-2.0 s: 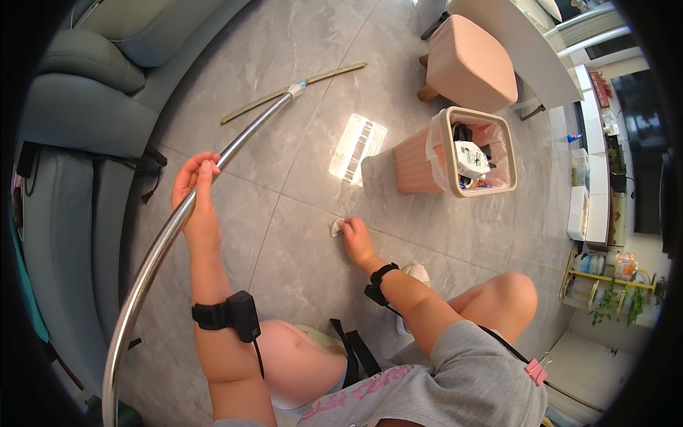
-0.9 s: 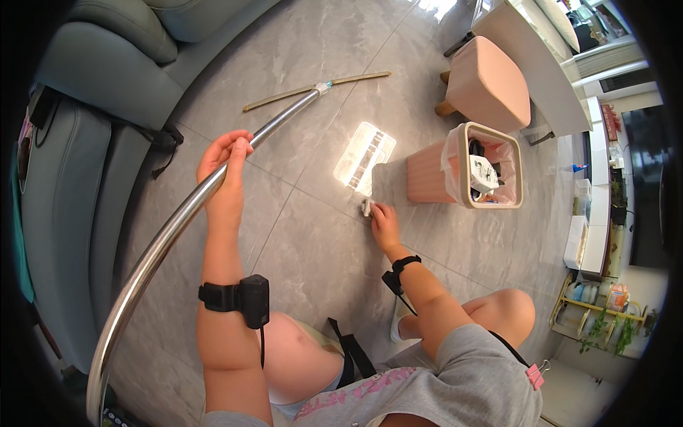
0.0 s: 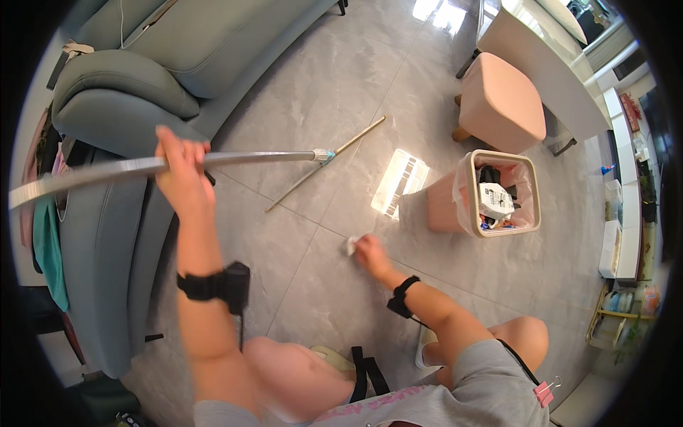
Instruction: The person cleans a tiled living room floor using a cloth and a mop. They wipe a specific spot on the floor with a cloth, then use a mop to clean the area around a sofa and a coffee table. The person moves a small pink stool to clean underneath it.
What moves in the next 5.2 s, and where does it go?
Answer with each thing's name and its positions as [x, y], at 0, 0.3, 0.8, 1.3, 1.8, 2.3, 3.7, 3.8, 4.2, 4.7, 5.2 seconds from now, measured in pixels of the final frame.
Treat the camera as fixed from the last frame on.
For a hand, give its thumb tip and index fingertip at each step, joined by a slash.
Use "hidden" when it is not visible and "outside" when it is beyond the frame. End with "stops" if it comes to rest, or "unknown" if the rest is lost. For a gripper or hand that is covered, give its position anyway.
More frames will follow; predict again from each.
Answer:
steel-handled squeegee mop: [219, 159] [204, 116] [210, 104] [183, 91] [217, 100] stops
small white wiping cloth: [351, 246] [374, 205] [346, 213] [331, 237] [410, 271] [464, 245] [436, 206] [467, 173] [407, 240] [391, 232] [481, 220]
pink trash bin with liner: [486, 196] [486, 196] [486, 196] [486, 196] [486, 196] [484, 195] [437, 136] [436, 136] [431, 134] [457, 139] [469, 145]
left hand: [165, 129]/[180, 152] [175, 68]/[178, 81] [204, 78]/[193, 100] [210, 100]/[207, 103] [374, 196]/[367, 192] [464, 211]/[449, 197] [400, 178]/[392, 170] [402, 177]/[394, 170] [401, 177]/[393, 171] [437, 168]/[426, 157] [454, 159]/[439, 149]
right hand: [363, 248]/[360, 242] [381, 211]/[384, 210] [346, 225]/[345, 221] [341, 240]/[336, 234] [421, 272]/[413, 270] [467, 251]/[469, 243] [441, 209]/[441, 205] [471, 181]/[471, 176] [417, 235]/[415, 233] [401, 235]/[396, 230] [479, 231]/[480, 223]

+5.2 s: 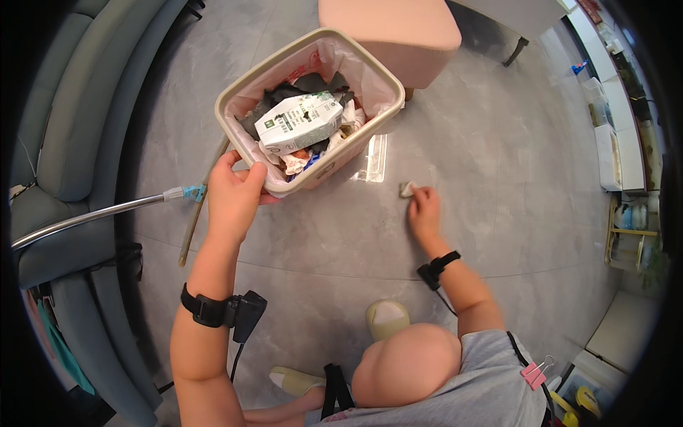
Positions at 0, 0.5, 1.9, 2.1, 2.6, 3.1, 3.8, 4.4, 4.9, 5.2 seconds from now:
small white wiping cloth: [407, 189] [473, 170] [297, 258] [289, 281] [332, 276] [312, 265] [349, 272] [408, 191] [412, 194] [415, 212]
left hand: [264, 161]/[257, 149] [213, 262]/[218, 255] [231, 322]/[237, 319] [236, 322]/[242, 319] [237, 329]/[241, 325] [242, 323]/[248, 319] [246, 323]/[251, 319] [245, 327]/[249, 322] [228, 330]/[234, 323] [228, 329]/[234, 323]
right hand: [408, 204]/[404, 194] [470, 179]/[470, 174] [313, 261]/[300, 253] [303, 279]/[292, 279] [345, 279]/[336, 275] [327, 268]/[318, 262] [364, 277]/[357, 268] [413, 197]/[410, 187] [425, 202]/[418, 194] [426, 216]/[422, 207]

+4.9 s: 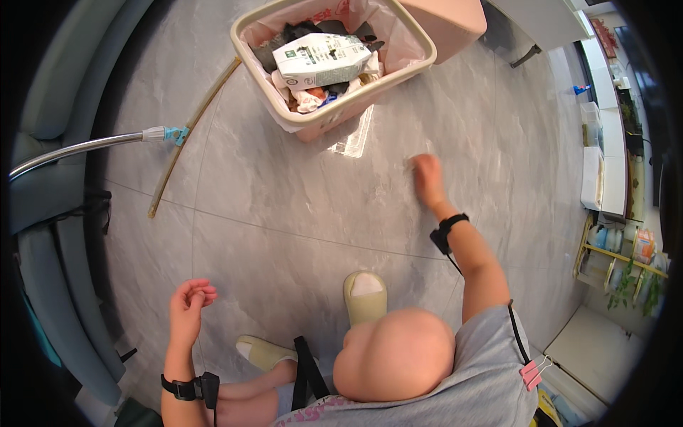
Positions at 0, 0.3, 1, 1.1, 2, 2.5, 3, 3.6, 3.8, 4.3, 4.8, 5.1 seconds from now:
small white wiping cloth: [410, 163] [410, 182] [394, 179] [412, 146] [337, 23] stops
black power cord: [98, 203] [98, 203] [98, 203] [98, 203] [98, 203] [98, 203] [98, 203] [81, 207] [79, 204] [82, 229] hidden [25, 242]
left hand: [201, 292]/[208, 284] [201, 290]/[207, 283] [209, 299]/[213, 293] [211, 299]/[215, 293] [215, 298]/[218, 296] [159, 245]/[142, 211] [110, 180]/[137, 158] [74, 188]/[69, 203] [74, 193]/[70, 204] [104, 258]/[103, 259] unknown
right hand: [420, 175]/[414, 165] [420, 188]/[416, 179] [403, 177]/[394, 163] [419, 148]/[411, 129] [353, 17]/[351, 5] [184, 231]/[176, 217] [134, 239]/[121, 206] [242, 295]/[248, 277] [247, 302]/[252, 282] [224, 302]/[231, 283] [244, 298]/[243, 273] [263, 312]/[262, 286]

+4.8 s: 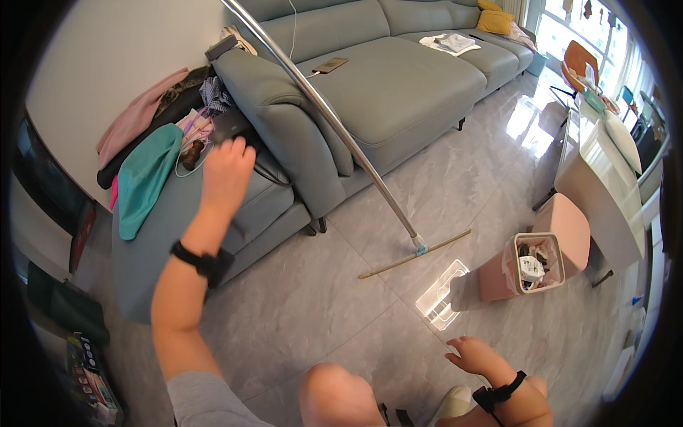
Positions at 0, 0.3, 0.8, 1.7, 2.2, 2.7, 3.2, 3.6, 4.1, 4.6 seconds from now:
steel-handled squeegee mop: [323, 106] [323, 106] [323, 106] [323, 106] [329, 131] [325, 289] [356, 410] outside [253, 408] [226, 329]
black power cord: [261, 171] [247, 166] [243, 178] stops
left hand: [243, 164]/[244, 160] [219, 148]/[222, 137] [218, 168]/[211, 151] [214, 185]/[203, 171] [259, 59]/[266, 50] [178, 333]/[160, 323] unknown
right hand: [447, 357]/[450, 345] [451, 368]/[455, 356] [445, 367]/[449, 354] [445, 349]/[454, 351] [422, 351]/[426, 354] [378, 402]/[376, 410] outside outside outside [246, 369]/[251, 370]

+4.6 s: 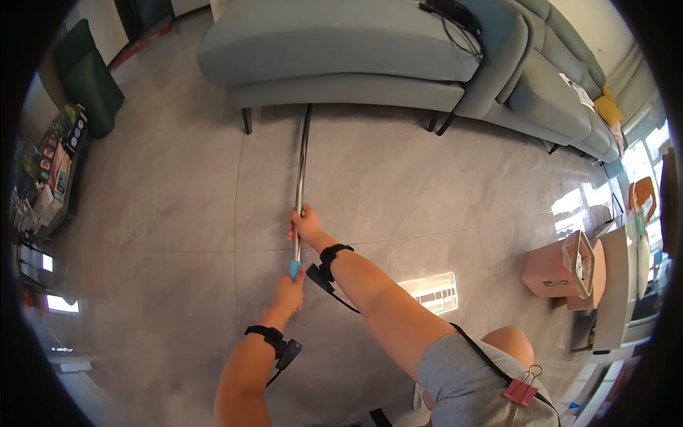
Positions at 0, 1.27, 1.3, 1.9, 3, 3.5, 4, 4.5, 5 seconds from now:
steel-handled squeegee mop: [303, 155] [314, 309] [315, 314] [242, 260] [338, 296] [427, 197] [444, 178] [468, 156] [512, 178]
left hand: [305, 270]/[304, 290] outside outside outside outside/[184, 420] [351, 367]/[332, 377] [440, 279]/[432, 295] [466, 232]/[459, 252] [485, 226]/[472, 242]
right hand: [293, 210]/[297, 216] [245, 372]/[248, 383] [243, 378]/[247, 389] [225, 315]/[228, 318] [282, 345]/[280, 350] [405, 235]/[415, 225] [438, 244]/[440, 231] [465, 208]/[464, 202] [493, 207]/[492, 205]

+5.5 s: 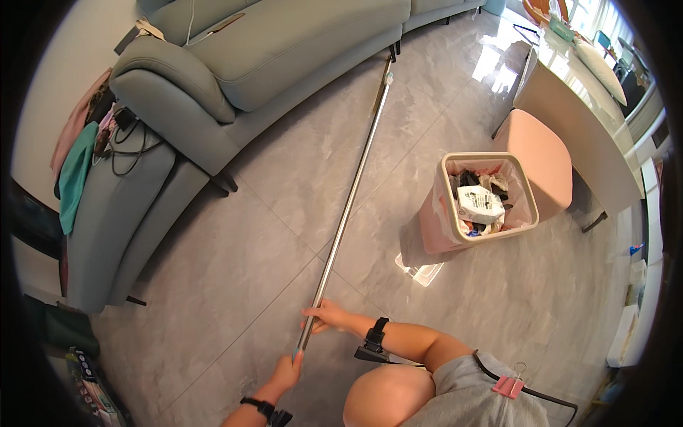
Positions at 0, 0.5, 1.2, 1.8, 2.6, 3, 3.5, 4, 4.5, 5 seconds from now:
steel-handled squeegee mop: [350, 197] [322, 246] [351, 244] [327, 172] [249, 211] [284, 176] [334, 120] [356, 141] [344, 194] [328, 205]
left hand: [300, 354]/[296, 369] outside/[265, 425] [272, 424]/[272, 416] [317, 318]/[319, 335] [304, 310]/[320, 322] [325, 268]/[338, 280] [327, 189]/[330, 214] [319, 249]/[316, 273] [281, 370]/[277, 380] [290, 387]/[287, 394]
right hand: [303, 309]/[303, 309] [285, 323]/[285, 332] [310, 311]/[309, 323] [313, 217]/[317, 222] [279, 273]/[278, 261] [310, 238]/[311, 222] [326, 165]/[335, 156] [326, 218]/[337, 205] [315, 248]/[313, 248] [309, 243]/[309, 252]

